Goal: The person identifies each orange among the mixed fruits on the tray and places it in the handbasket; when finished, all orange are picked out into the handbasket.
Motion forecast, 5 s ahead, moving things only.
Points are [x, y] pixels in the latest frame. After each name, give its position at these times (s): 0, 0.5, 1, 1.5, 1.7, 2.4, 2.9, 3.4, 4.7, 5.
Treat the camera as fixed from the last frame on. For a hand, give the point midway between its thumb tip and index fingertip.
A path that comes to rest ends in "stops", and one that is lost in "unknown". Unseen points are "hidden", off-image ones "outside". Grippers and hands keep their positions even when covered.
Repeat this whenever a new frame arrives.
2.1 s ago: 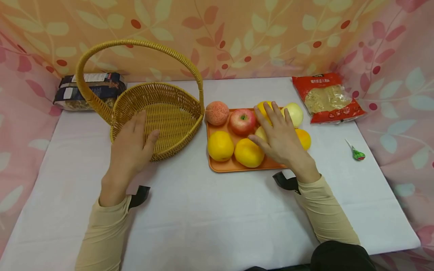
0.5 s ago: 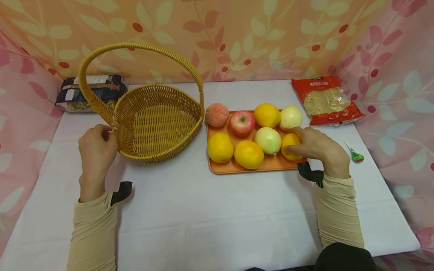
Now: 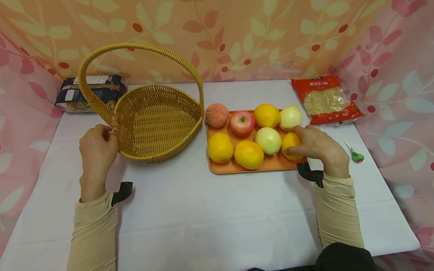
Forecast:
orange: [294, 146] [295, 132] [288, 121] [275, 120] [271, 122] [255, 125] [234, 122] [208, 120] [172, 117] [173, 119]
right hand: [288, 143] [291, 127] [286, 118] [273, 119] [269, 120] [251, 126] [228, 124] [202, 122] [162, 119] [164, 121]

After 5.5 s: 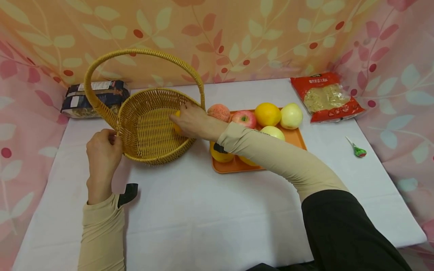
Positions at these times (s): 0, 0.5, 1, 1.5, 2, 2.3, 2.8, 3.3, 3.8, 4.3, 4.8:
orange: [182, 123] [183, 124] [183, 125] [166, 127] stops
orange: [268, 115] [268, 115] [268, 115] [268, 115] [268, 115] [268, 115] [266, 116] [266, 116] [265, 114] [261, 105] [239, 104]
right hand: [175, 121] [177, 120] [176, 119] [195, 118] [255, 97] [261, 106] [261, 113] [261, 113] [262, 112] [258, 103] [236, 104]

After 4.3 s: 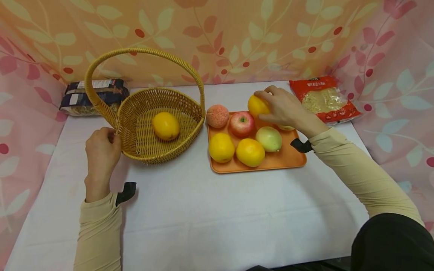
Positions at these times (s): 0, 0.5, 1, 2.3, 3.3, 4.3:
orange: [260, 106] [239, 105] [214, 113] [182, 113] [183, 115] [185, 117]
right hand: [257, 105] [235, 105] [209, 114] [178, 117] stops

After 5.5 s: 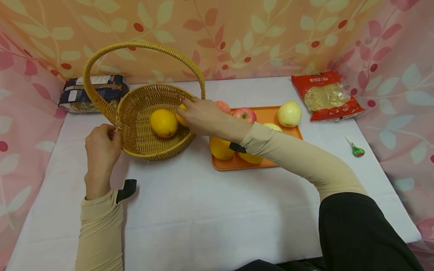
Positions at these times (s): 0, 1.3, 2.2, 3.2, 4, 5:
right hand: [183, 115] [215, 151] [217, 148] [219, 143] [218, 145] [219, 141]

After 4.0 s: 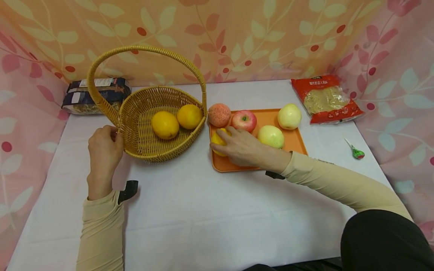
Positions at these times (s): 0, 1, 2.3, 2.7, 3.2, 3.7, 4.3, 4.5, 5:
orange: [222, 142] [223, 141] [179, 129] [160, 130] [143, 134] [144, 140] [145, 143] stops
right hand: [218, 146] [219, 142] [177, 135] [157, 135] [140, 138] [140, 142] stops

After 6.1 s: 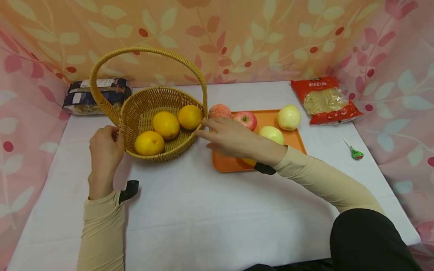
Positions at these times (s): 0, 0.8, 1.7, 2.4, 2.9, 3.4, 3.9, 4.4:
orange: [252, 152] [252, 152] [250, 150] [250, 150] [250, 151] [250, 151] [247, 150] [239, 141]
right hand: [200, 140] [239, 148] [240, 153] [241, 155] [241, 155] [241, 155] [239, 155] [231, 145]

